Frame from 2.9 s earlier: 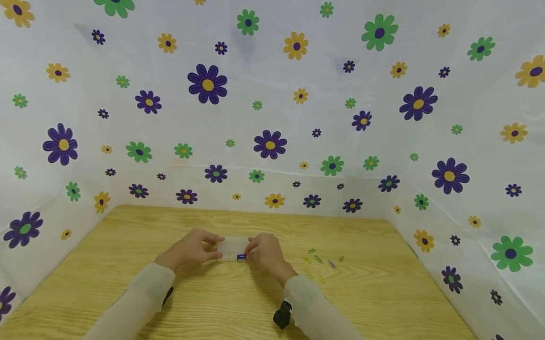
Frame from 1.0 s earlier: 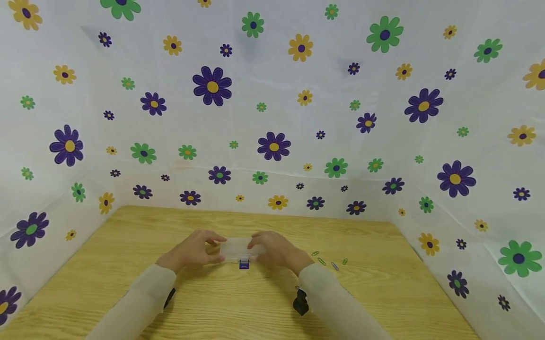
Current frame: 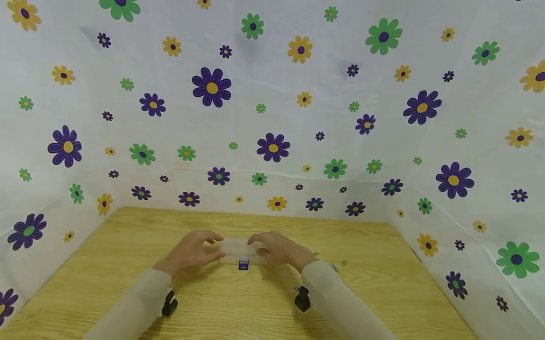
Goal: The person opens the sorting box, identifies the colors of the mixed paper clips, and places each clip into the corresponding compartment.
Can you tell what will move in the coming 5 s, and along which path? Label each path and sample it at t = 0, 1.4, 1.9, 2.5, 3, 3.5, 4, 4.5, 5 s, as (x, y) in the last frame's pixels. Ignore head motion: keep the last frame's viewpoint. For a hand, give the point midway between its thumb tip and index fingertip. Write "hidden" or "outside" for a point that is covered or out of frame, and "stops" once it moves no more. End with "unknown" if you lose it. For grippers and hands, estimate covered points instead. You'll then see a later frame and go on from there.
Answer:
left hand: (227, 245) (234, 250) stops
right hand: (254, 246) (263, 228) (264, 226) (262, 225) (263, 226) (263, 226) (264, 222) (259, 226) (257, 232)

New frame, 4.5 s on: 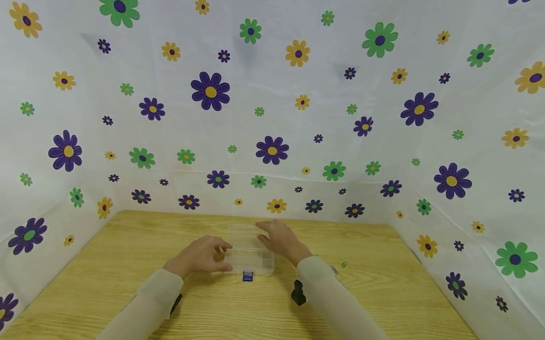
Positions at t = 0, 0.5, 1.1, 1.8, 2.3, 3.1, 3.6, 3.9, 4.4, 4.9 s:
right hand: (258, 229) (256, 234) (254, 240) (254, 241) (254, 241) (276, 226) (295, 238) (306, 245) (316, 249) (315, 253)

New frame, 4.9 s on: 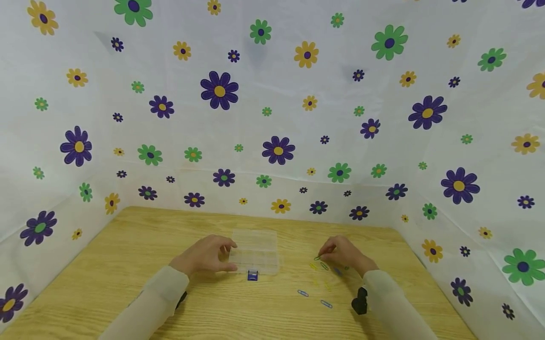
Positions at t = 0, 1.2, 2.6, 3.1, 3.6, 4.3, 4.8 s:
green paper clip: (318, 258) (309, 250) (271, 249) (262, 252) (255, 256) (250, 261) (247, 264)
right hand: (319, 254) (311, 246) (276, 245) (268, 248) (260, 251) (256, 255) (264, 250)

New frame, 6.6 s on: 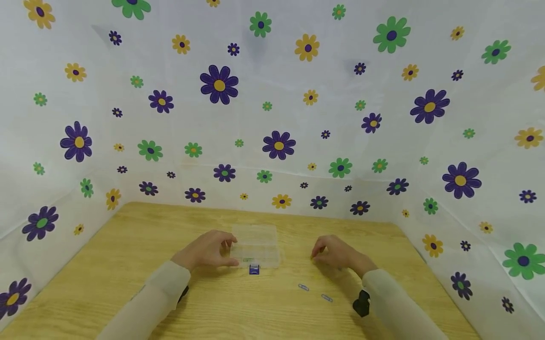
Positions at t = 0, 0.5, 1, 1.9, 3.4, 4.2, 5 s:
yellow paper clip: hidden hidden (316, 261) (315, 261) (290, 250) (274, 251) (267, 256)
right hand: (313, 255) (315, 258) (317, 258) (316, 258) (293, 248) (278, 247) (271, 252)

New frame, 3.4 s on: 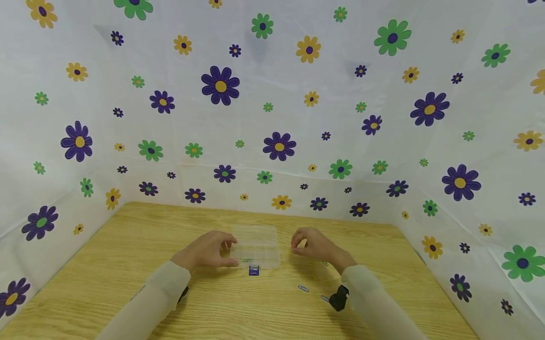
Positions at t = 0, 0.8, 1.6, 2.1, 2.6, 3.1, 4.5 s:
yellow paper clip: (290, 251) (274, 252) (267, 257) (264, 257) stops
right hand: (293, 249) (278, 248) (271, 253) (268, 255) (268, 256) (268, 255) (308, 257)

